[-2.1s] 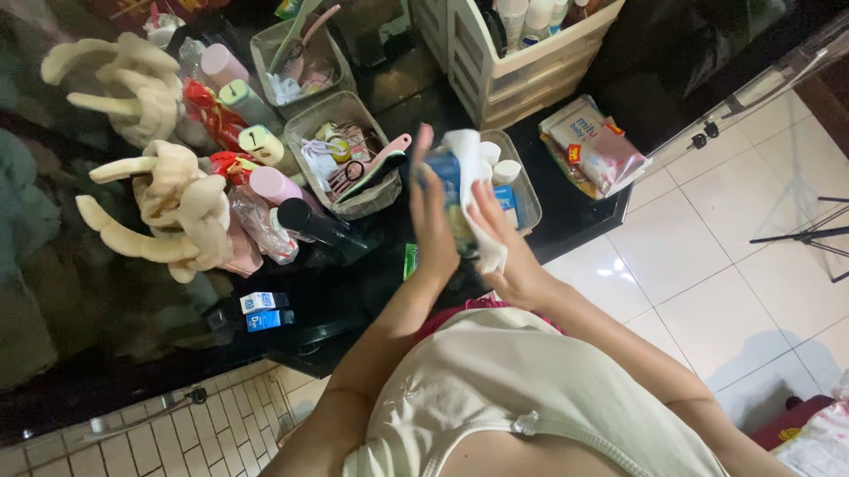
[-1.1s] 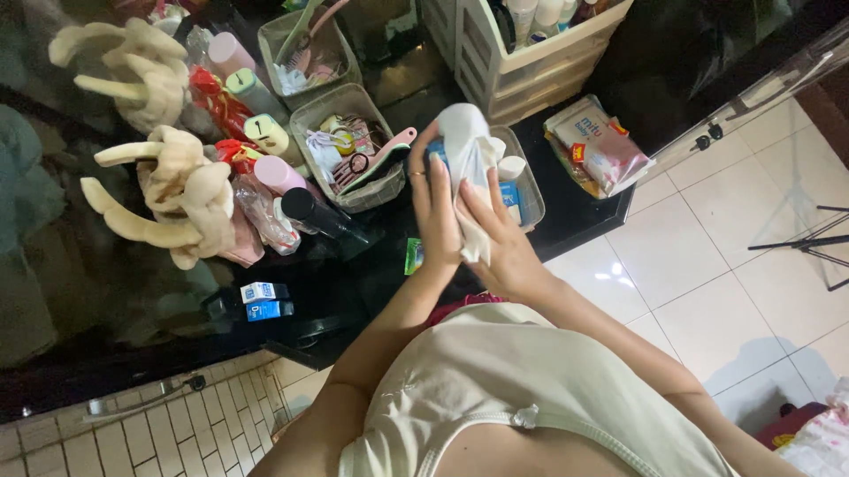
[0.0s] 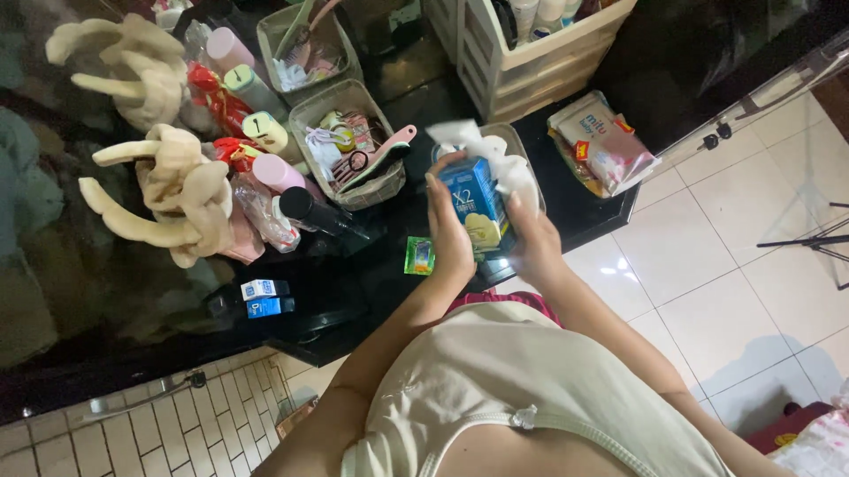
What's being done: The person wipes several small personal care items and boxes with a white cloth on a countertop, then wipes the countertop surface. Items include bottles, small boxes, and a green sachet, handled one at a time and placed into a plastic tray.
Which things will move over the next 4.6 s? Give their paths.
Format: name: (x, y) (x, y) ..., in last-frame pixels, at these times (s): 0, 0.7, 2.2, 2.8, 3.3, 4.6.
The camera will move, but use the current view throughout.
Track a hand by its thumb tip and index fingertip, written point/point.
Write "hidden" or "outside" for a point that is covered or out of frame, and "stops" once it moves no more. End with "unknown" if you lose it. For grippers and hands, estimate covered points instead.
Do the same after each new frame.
blue X2 carton: (474, 204) (462, 195) (518, 215) (492, 196) hidden (460, 177)
white wiping cloth: (488, 159) (501, 218) (545, 173) (494, 169) (489, 198) (487, 187)
left hand: (428, 178)/(461, 159) (442, 209)/(440, 168) (471, 193)/(501, 181) (464, 206)/(475, 193) (476, 222)/(473, 203) (450, 175)/(442, 148)
right hand: (519, 200)/(497, 185) (517, 205)/(479, 201) (533, 194)/(544, 166) (472, 223)/(479, 180) (485, 241)/(475, 209) (491, 256)/(485, 180)

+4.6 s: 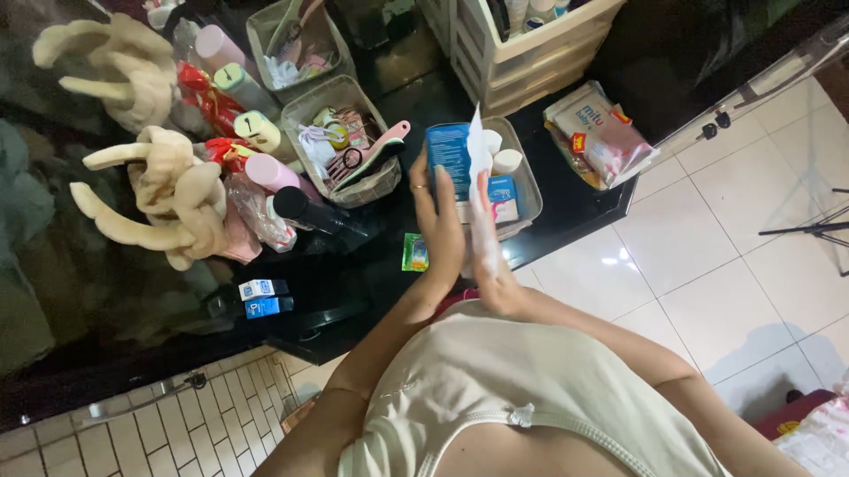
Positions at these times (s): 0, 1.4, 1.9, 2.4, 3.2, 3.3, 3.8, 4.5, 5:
blue X2 carton: (454, 175) (516, 219) (494, 204) (483, 203) (450, 179) (451, 173) (455, 180) (489, 207) (491, 209)
white wiping cloth: (480, 186) (546, 169) (540, 166) (506, 162) (485, 178) (484, 179) (466, 189) (513, 134) (511, 122)
left hand: (443, 173)/(435, 146) (486, 209)/(515, 203) (475, 194)/(472, 163) (470, 197)/(464, 171) (434, 171)/(435, 135) (451, 184)/(445, 155) (474, 199)/(462, 166) (479, 198)/(474, 163) (480, 204)/(475, 174)
right hand: (486, 256)/(479, 178) (550, 165)/(534, 159) (560, 182)/(530, 157) (518, 205)/(511, 130) (479, 255)/(478, 183) (467, 242)/(475, 185) (459, 240)/(468, 193) (515, 188)/(532, 116) (508, 180)/(518, 116)

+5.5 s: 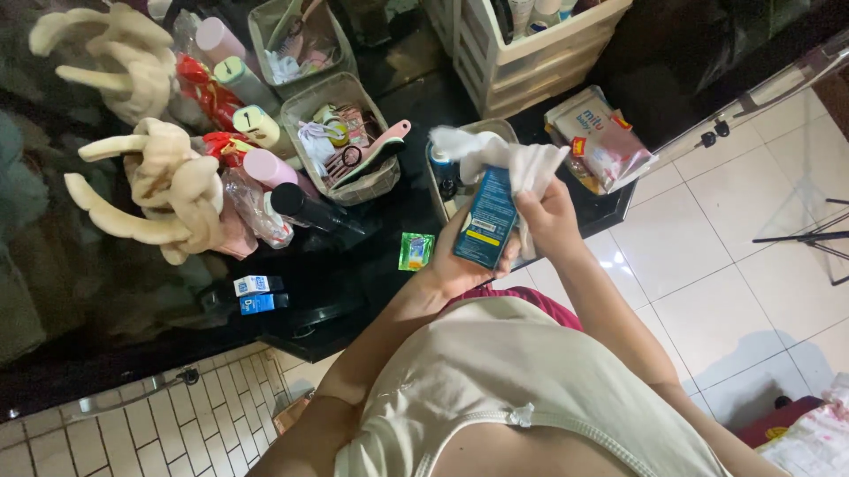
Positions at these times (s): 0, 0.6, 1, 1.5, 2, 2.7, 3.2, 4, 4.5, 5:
blue X2 carton: (487, 219) (478, 184) (464, 180) (468, 182) (479, 199) (492, 221) (486, 217) (444, 160) (455, 187) (484, 201)
white wiping cloth: (511, 162) (522, 182) (508, 171) (504, 163) (487, 151) (512, 167) (512, 185) (463, 203) (491, 181) (516, 167)
left hand: (470, 193)/(510, 224) (443, 177)/(446, 159) (428, 182)/(431, 160) (456, 179)/(438, 142) (475, 201)/(462, 167) (489, 200)/(487, 164) (484, 202)/(474, 156) (418, 160)/(420, 128) (441, 192)/(444, 160) (465, 197)/(478, 162)
right hand: (518, 193)/(509, 178) (512, 241)/(497, 261) (492, 216)/(481, 224) (503, 206)/(489, 188) (473, 218)/(481, 168) (509, 194)/(504, 179) (507, 209)/(512, 190) (458, 249)/(440, 225) (485, 215)/(478, 194) (512, 191)/(504, 162)

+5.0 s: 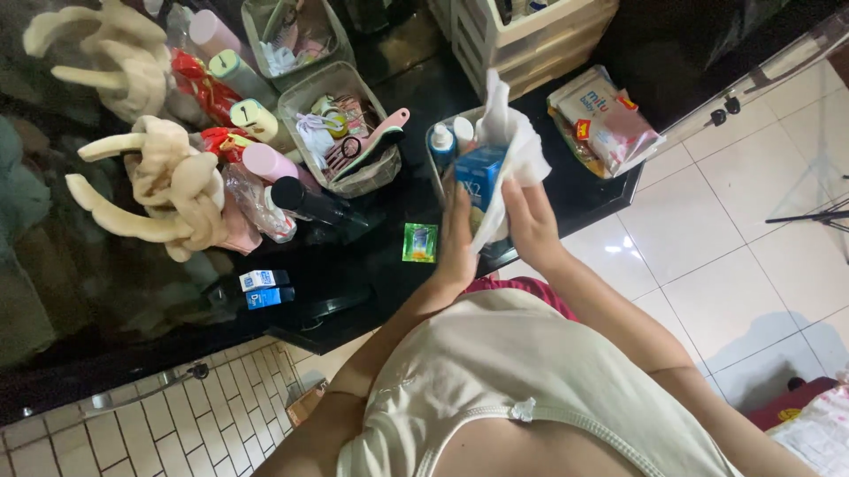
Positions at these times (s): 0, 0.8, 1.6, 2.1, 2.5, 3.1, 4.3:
blue X2 carton: (480, 192) (463, 171) (473, 193) (509, 170) (483, 151) (465, 165) (483, 165)
white wiping cloth: (512, 156) (485, 216) (534, 177) (549, 149) (513, 129) (477, 147) (575, 153)
left hand: (460, 189)/(473, 153) (460, 186)/(437, 155) (449, 178)/(460, 151) (451, 172)/(450, 156) (452, 189)/(451, 180) (453, 195)/(448, 178) (503, 178)/(506, 152)
right hand: (509, 181)/(500, 152) (485, 219)/(474, 198) (522, 189)/(525, 182) (516, 200)/(515, 158) (484, 169)/(488, 129) (478, 182)/(476, 152) (573, 155)/(571, 150)

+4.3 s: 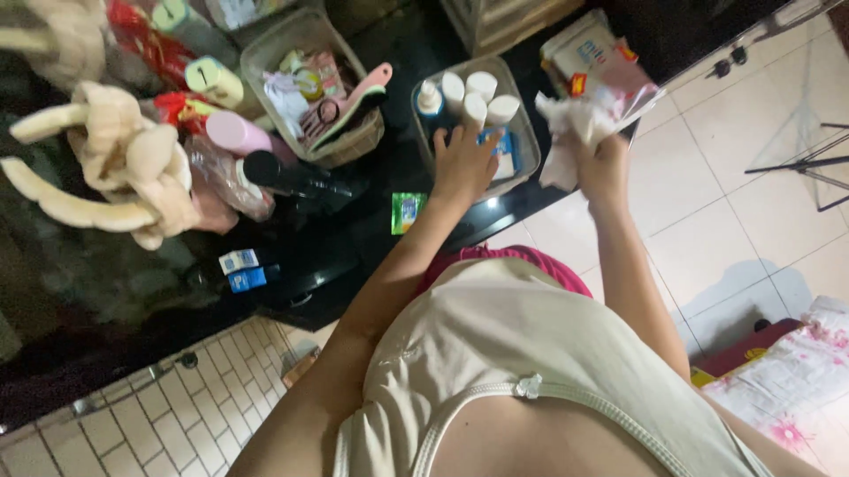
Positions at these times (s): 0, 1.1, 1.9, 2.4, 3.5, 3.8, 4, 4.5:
blue X2 carton: (475, 143) (491, 157) (456, 155) (447, 147) (460, 161) (473, 159) (450, 161) (484, 156)
white wiping cloth: (573, 130) (553, 172) (493, 181) (474, 198) (499, 182) (511, 144) (490, 187) (526, 120)
left hand: (496, 156)/(499, 129) (522, 172)/(508, 147) (424, 143)/(425, 99) (418, 147)/(420, 91) (447, 168)/(426, 98) (460, 168)/(456, 113) (421, 157)/(419, 100) (475, 170)/(455, 135)
right hand: (572, 132)/(569, 127) (551, 171)/(548, 164) (476, 224)/(485, 166) (475, 249)/(466, 171) (478, 212)/(468, 174) (486, 195)/(471, 160) (474, 216)/(464, 201) (513, 158)/(494, 140)

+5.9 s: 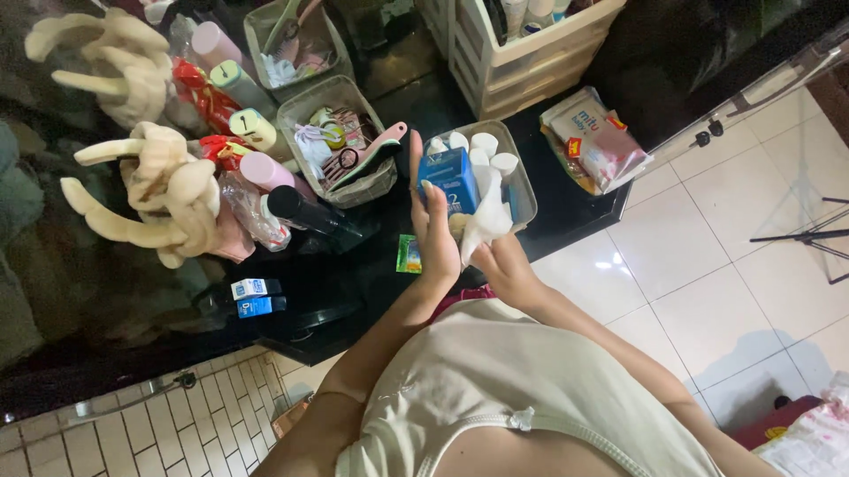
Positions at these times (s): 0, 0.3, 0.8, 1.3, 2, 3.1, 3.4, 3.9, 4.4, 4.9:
blue X2 carton: (450, 189) (477, 191) (479, 196) (480, 187) (482, 184) (455, 194) (482, 211) (475, 216) (458, 161) (436, 160)
white wiping cloth: (487, 216) (505, 193) (507, 179) (507, 182) (515, 196) (535, 187) (499, 194) (510, 217) (484, 216) (467, 213)
left hand: (428, 188)/(416, 138) (461, 198)/(454, 150) (470, 199)/(463, 153) (463, 195)/(463, 145) (468, 205)/(461, 147) (426, 191)/(421, 143) (466, 194)/(462, 171) (473, 200)/(467, 174) (435, 160)/(438, 123) (411, 163)/(405, 125)
right hand: (480, 244)/(464, 228) (492, 224)/(481, 204) (497, 216)/(494, 178) (494, 216)/(481, 195) (489, 214)/(484, 194) (548, 192)/(530, 181) (497, 212)/(484, 169) (493, 223)/(495, 201) (472, 211)/(489, 169) (476, 233)/(460, 210)

